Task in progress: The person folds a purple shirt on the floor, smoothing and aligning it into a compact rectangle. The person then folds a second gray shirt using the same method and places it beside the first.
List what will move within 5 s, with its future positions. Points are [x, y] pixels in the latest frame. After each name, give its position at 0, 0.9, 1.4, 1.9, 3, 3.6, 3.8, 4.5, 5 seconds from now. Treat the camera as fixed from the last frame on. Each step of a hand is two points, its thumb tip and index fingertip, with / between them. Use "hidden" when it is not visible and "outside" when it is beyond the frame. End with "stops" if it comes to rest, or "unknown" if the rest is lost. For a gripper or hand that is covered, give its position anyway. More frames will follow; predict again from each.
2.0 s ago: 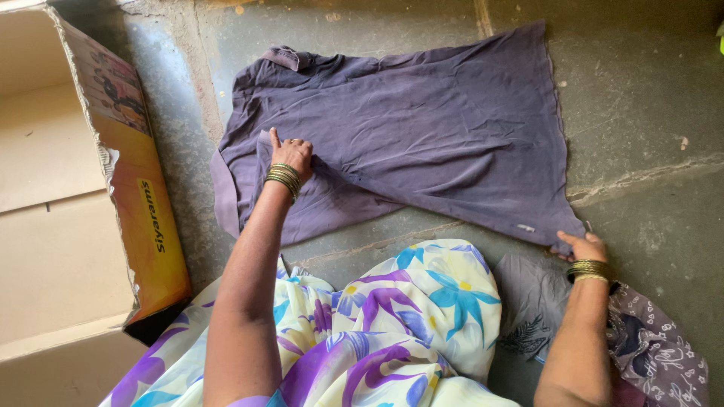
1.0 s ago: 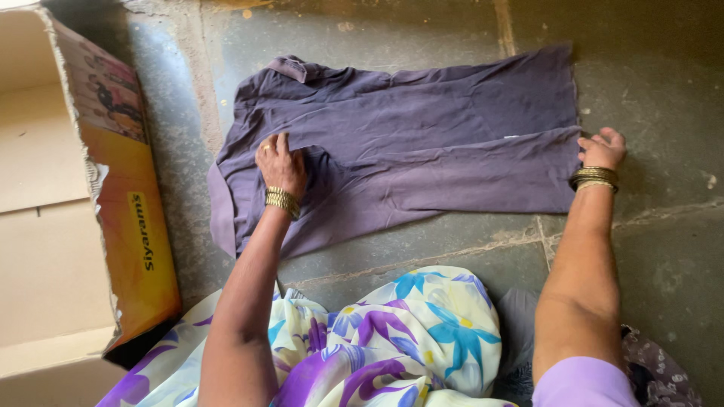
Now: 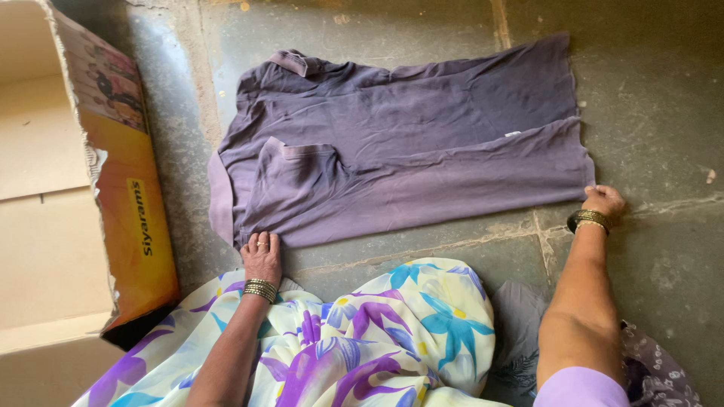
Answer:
purple polo shirt: [402, 153] [392, 151] [386, 149] [379, 150] [387, 154] [393, 156] [392, 153] [395, 151] [401, 168]
left hand: [273, 251]/[274, 234] [256, 172]/[238, 178] [243, 162]/[235, 159] [284, 227]/[267, 202] [277, 249]/[250, 229] [277, 157]/[264, 146] [287, 114]/[282, 80] [301, 88]/[297, 77] [336, 243]/[335, 223]
right hand: [587, 181]/[594, 181] [456, 172]/[481, 154] [457, 172]/[481, 153] [452, 167]/[477, 149] [454, 170]/[479, 151] [371, 164]/[368, 165] [339, 200]/[340, 196] [345, 200]/[347, 193] [396, 149]/[379, 153]

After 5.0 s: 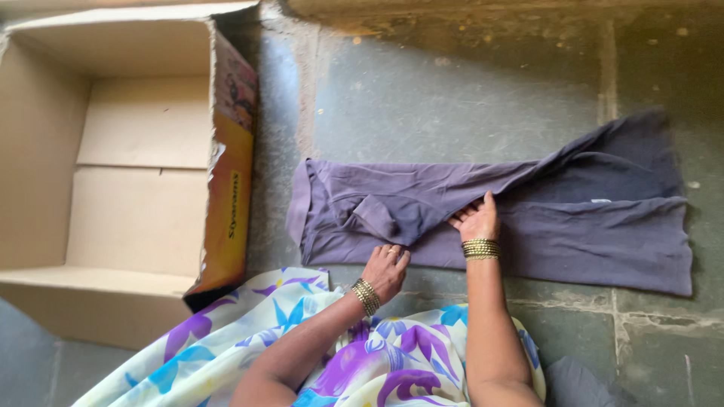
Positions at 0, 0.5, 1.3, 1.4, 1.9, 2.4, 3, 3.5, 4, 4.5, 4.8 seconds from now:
purple polo shirt: [489, 215] [485, 219] [471, 219] [472, 219] [470, 220] [468, 219] [471, 219] [475, 218] stops
left hand: [404, 272]/[408, 252] [333, 196]/[313, 198] [301, 166]/[302, 165] [288, 178]/[285, 177] [287, 198]/[282, 197] [316, 213]/[309, 207] [319, 195]/[312, 188] [318, 182]/[309, 184] [335, 171]/[331, 162] [335, 166]/[324, 165] [343, 165]/[342, 159]
right hand: [487, 193]/[468, 193] [425, 214]/[423, 216] [423, 221]/[419, 221] [423, 220]/[420, 221] [421, 218]/[417, 219] [421, 218]/[417, 219] [421, 219]/[417, 221] [445, 191]/[429, 189] [443, 191]/[432, 188] [443, 189]/[437, 190] [445, 189]/[439, 188]

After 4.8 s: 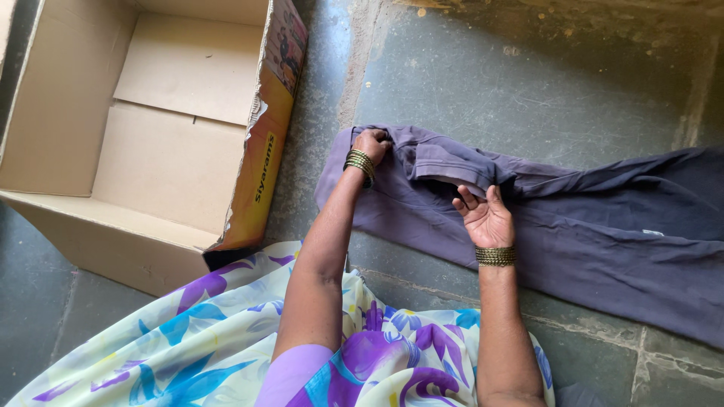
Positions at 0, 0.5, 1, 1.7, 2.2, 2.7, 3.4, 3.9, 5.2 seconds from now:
left hand: [388, 143]/[388, 136] [363, 147]/[352, 145] [362, 188]/[361, 175] [385, 149]/[371, 138] [381, 138]/[382, 130] [407, 142]/[427, 155] [360, 153]/[360, 159] [378, 181]/[371, 178] [372, 119]/[368, 122]
right hand: [497, 188]/[492, 186] [493, 189]/[491, 185] [482, 193]/[488, 173] [528, 186]/[512, 174] [527, 188]/[514, 176] [522, 191]/[512, 181] [428, 219]/[421, 222] [434, 217]/[425, 225] [418, 230]/[415, 204]

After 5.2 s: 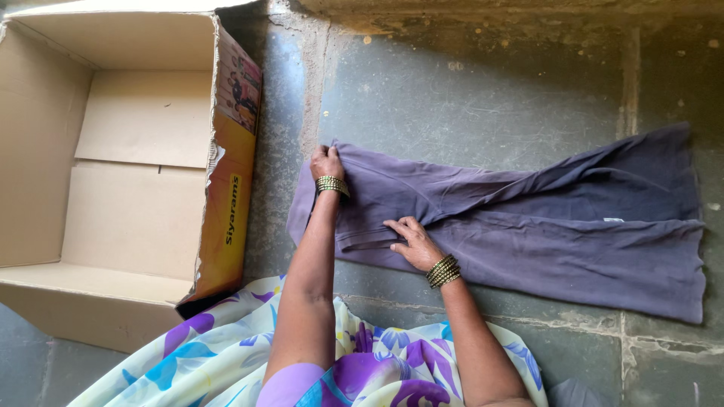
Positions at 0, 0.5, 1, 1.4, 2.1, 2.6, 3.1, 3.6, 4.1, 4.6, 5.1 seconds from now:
purple polo shirt: [489, 224] [488, 221] [487, 226] [481, 229] [486, 222] [500, 233] [496, 224] [490, 229] [488, 229] [491, 226] [496, 231]
left hand: [331, 146]/[328, 149] [397, 218]/[395, 198] [402, 236]/[404, 219] [388, 233]/[390, 222] [381, 230]/[397, 209] [423, 214]/[422, 186] [357, 175]/[337, 151] [357, 182]/[352, 180] [340, 176]/[338, 168] [336, 152]/[333, 157] [322, 155]/[321, 161]
right hand: [390, 249]/[384, 223] [404, 236]/[399, 226] [568, 141]/[584, 133] [646, 148]/[654, 143] [708, 230]/outside [579, 190]/[618, 166] [589, 214]/[628, 200] [589, 214]/[629, 198] [590, 214]/[631, 199] [593, 215]/[634, 200] [596, 213]/[637, 199]

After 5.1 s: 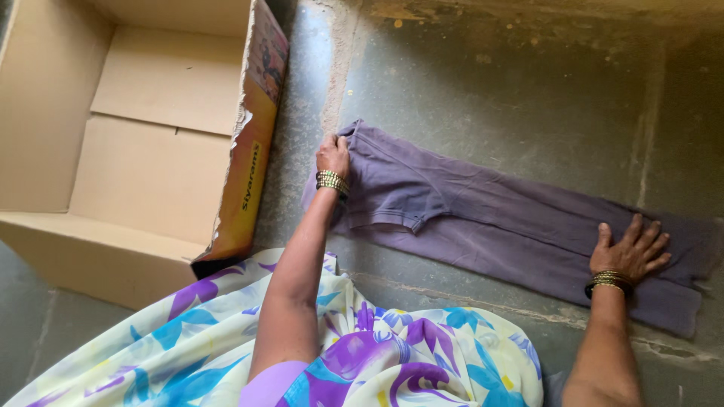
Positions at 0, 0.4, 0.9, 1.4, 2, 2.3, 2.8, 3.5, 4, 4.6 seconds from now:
left hand: [343, 137]/[340, 143] [339, 205]/[338, 190] [368, 213]/[349, 205] [365, 199]/[359, 200] [370, 201]/[363, 196] [363, 199]/[358, 197] [354, 201]/[349, 196] [366, 160]/[348, 163] [354, 171]/[340, 160] [384, 177]/[364, 149]
right hand: [604, 222]/[643, 214] [597, 218]/[645, 213] [487, 234]/[493, 230] [473, 233]/[463, 223] [487, 224]/[488, 226] [508, 220]/[516, 223] [533, 232]/[537, 225] [520, 234]/[528, 228] [519, 233]/[528, 227] [518, 223]/[528, 226]

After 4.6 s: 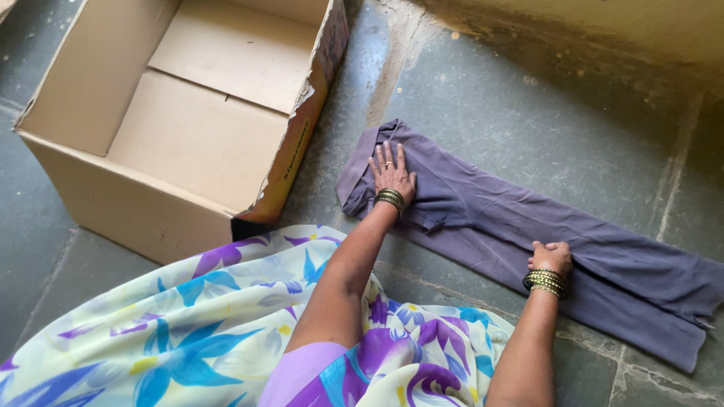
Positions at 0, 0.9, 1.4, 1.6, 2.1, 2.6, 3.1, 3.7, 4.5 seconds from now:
purple polo shirt: [518, 237] [520, 244] [519, 241] [516, 244] [522, 240] [525, 239] [526, 238] [533, 238] [532, 239]
left hand: [415, 174]/[401, 144] [396, 214]/[399, 199] [410, 194]/[409, 187] [415, 200]/[413, 191] [398, 178]/[397, 186] [378, 166]/[377, 169] [392, 131]/[390, 128] [379, 149]/[376, 155] [388, 172]/[378, 177]
right hand: [536, 242]/[547, 247] [534, 245]/[546, 249] [450, 229]/[483, 191] [419, 217]/[426, 190] [447, 205]/[450, 188] [421, 229]/[421, 223] [425, 229]/[419, 226] [415, 249]/[413, 222] [413, 241]/[405, 213]

